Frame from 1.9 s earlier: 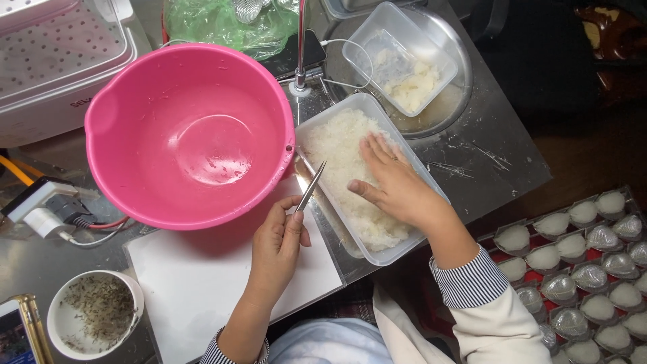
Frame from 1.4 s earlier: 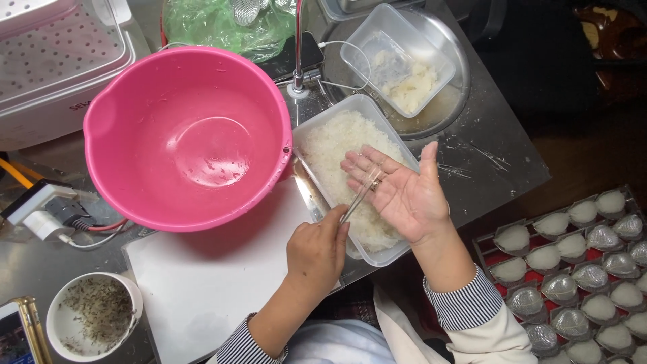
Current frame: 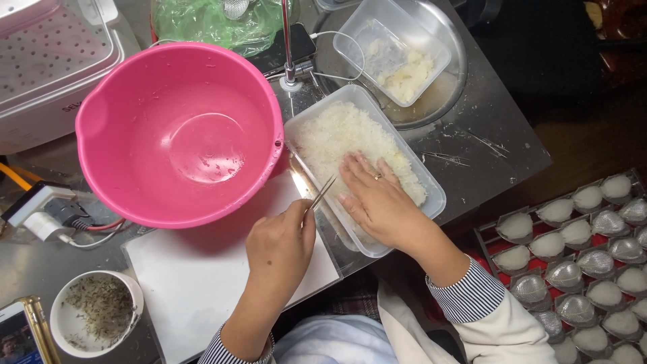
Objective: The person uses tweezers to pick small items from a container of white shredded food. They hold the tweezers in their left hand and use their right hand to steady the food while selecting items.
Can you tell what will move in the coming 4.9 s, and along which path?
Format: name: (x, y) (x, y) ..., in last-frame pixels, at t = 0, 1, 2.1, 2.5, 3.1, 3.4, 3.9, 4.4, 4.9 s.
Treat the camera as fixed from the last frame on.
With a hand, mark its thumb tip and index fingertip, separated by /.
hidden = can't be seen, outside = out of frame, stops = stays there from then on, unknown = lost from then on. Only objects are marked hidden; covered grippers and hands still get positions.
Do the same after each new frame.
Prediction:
metal tweezers: (318, 197) (350, 166) (329, 168) (332, 177) (328, 171) (355, 171) (345, 164) (343, 173) (350, 168)
left hand: (307, 215)/(308, 207) (338, 176)/(340, 171) (317, 184)/(319, 177) (319, 194)/(321, 186) (316, 191)/(317, 181) (339, 195)/(341, 185) (331, 186)/(333, 179) (328, 191)/(330, 186) (334, 186)/(335, 178)
right hand: (336, 200)/(339, 169) (345, 212)/(345, 174) (354, 215)/(339, 178) (359, 211)/(342, 176) (402, 149)/(367, 135) (414, 140)/(355, 141) (443, 138)/(356, 147) (442, 141)/(363, 139) (434, 153)/(366, 139)

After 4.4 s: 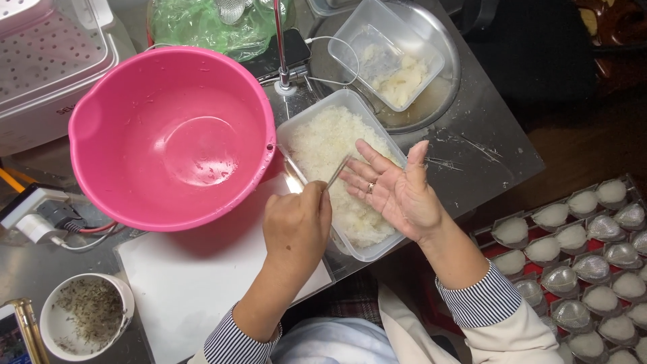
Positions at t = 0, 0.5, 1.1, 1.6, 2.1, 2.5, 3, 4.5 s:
metal tweezers: (335, 176) (342, 172) (333, 175) (358, 187) (354, 187) (337, 181) (347, 185) (341, 183)
left hand: (320, 194)/(322, 189) (326, 190)/(327, 181) (318, 192)/(319, 184) (342, 208)/(345, 199) (340, 201)/(343, 192) (322, 196)/(325, 188) (332, 204)/(335, 193) (322, 203)/(329, 203)
right hand: (432, 145)/(355, 143) (424, 157)/(358, 142) (430, 158)/(364, 131) (457, 152)/(371, 117) (434, 187)/(355, 130) (450, 177)/(369, 118) (456, 172)/(370, 114) (473, 146)/(391, 104)

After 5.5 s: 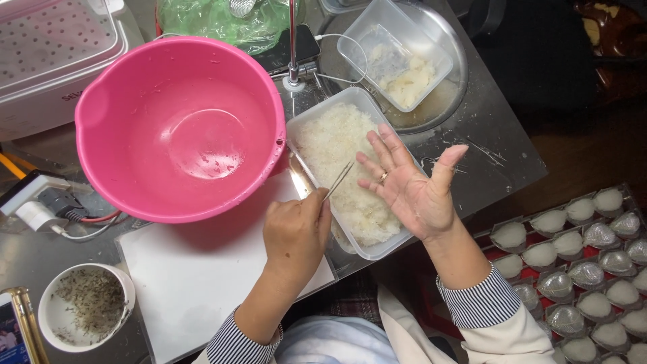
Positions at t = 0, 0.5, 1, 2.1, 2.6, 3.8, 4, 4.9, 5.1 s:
metal tweezers: (338, 182) (357, 190) (337, 176) (339, 172) (345, 180) (359, 175) (372, 178) (365, 184) (345, 170)
left hand: (324, 200)/(324, 196) (344, 200)/(345, 200) (322, 187)/(325, 181) (327, 191)/(329, 182) (332, 204)/(333, 191) (338, 201)/(345, 198) (345, 202)/(354, 199) (338, 208)/(343, 216) (324, 193)/(329, 192)
right hand: (465, 153)/(381, 122) (437, 194)/(359, 137) (445, 180)/(379, 135) (464, 158)/(378, 131) (469, 141)/(383, 126) (463, 150)/(363, 139) (460, 147)/(357, 144) (454, 173)/(382, 128) (454, 182)/(382, 133)

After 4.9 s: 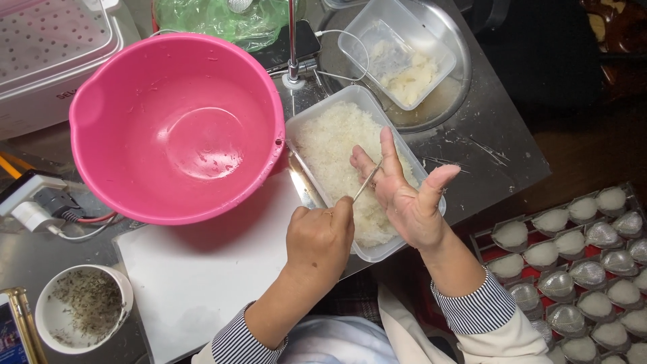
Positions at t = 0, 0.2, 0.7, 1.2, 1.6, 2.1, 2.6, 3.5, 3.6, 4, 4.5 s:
metal tweezers: (365, 184) (345, 170) (331, 170) (326, 175) (331, 172) (363, 183) (357, 174) (329, 171) (341, 179) (335, 171) (349, 177)
left hand: (337, 209)/(343, 217) (324, 192)/(329, 192) (317, 193)/(319, 183) (313, 195)/(315, 187) (318, 195)/(320, 184) (345, 206)/(348, 197) (338, 196)/(341, 187) (315, 191)/(317, 183) (327, 198)/(330, 189) (320, 198)/(321, 188) (332, 205)/(334, 199)
right hand: (456, 175)/(383, 127) (456, 183)/(383, 133) (383, 246)/(350, 155) (376, 191)/(347, 166) (379, 189)/(350, 173) (372, 197)/(346, 181) (365, 198)/(340, 177) (370, 191)/(346, 159) (372, 188)/(353, 149) (422, 161)/(372, 130) (456, 152)/(384, 122)

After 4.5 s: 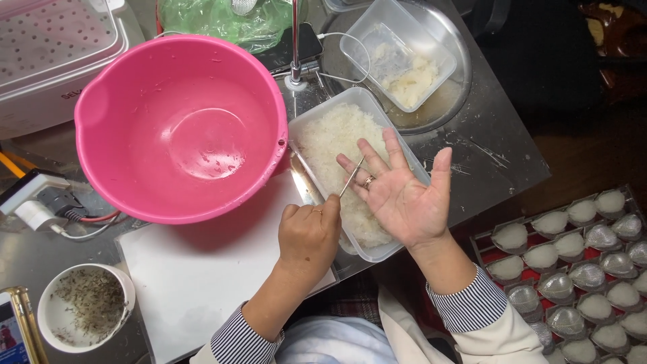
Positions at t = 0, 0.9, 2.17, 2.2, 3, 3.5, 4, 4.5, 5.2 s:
metal tweezers: (350, 179) (340, 182) (331, 184) (333, 184) (357, 184) (349, 186) (337, 178) (331, 187) (330, 191)
left hand: (332, 207)/(335, 200) (328, 198)/(330, 190) (313, 208)/(317, 201) (315, 209)/(319, 201) (343, 208)/(342, 198) (333, 208)/(334, 199) (320, 197)/(324, 189) (312, 210)/(316, 203) (317, 215)/(317, 205)
right hand: (456, 154)/(384, 124) (374, 230)/(348, 151) (364, 177)/(358, 172) (364, 176)/(356, 171) (447, 141)/(352, 151) (449, 149)/(356, 141) (389, 171)/(373, 143) (362, 172)/(362, 160) (389, 157)/(377, 137)

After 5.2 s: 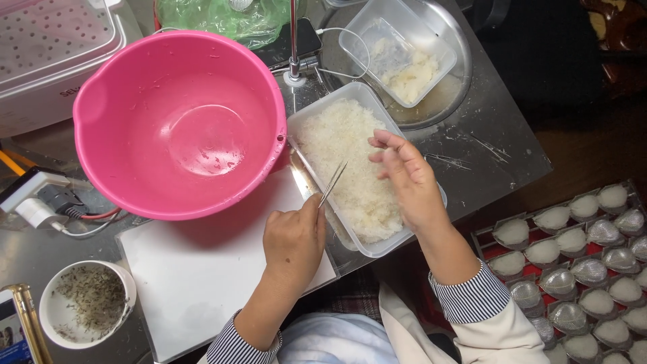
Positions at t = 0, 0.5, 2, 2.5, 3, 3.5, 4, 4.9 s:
metal tweezers: (331, 186) (327, 186) (335, 172) (335, 179) (327, 195) (330, 178) (334, 178) (326, 182)
left hand: (317, 210)/(317, 200) (312, 213)/(310, 210) (320, 198)/(320, 192) (321, 200)/(321, 195) (307, 220)/(309, 212) (312, 203)/(313, 202) (318, 202)/(317, 198) (311, 205)/(309, 203)
right hand: (389, 151)/(377, 131) (463, 136)/(385, 122) (416, 240)/(376, 135) (363, 193)/(344, 157) (362, 184)/(355, 160) (358, 193)/(348, 171) (361, 201)/(349, 179) (452, 147)/(398, 119)

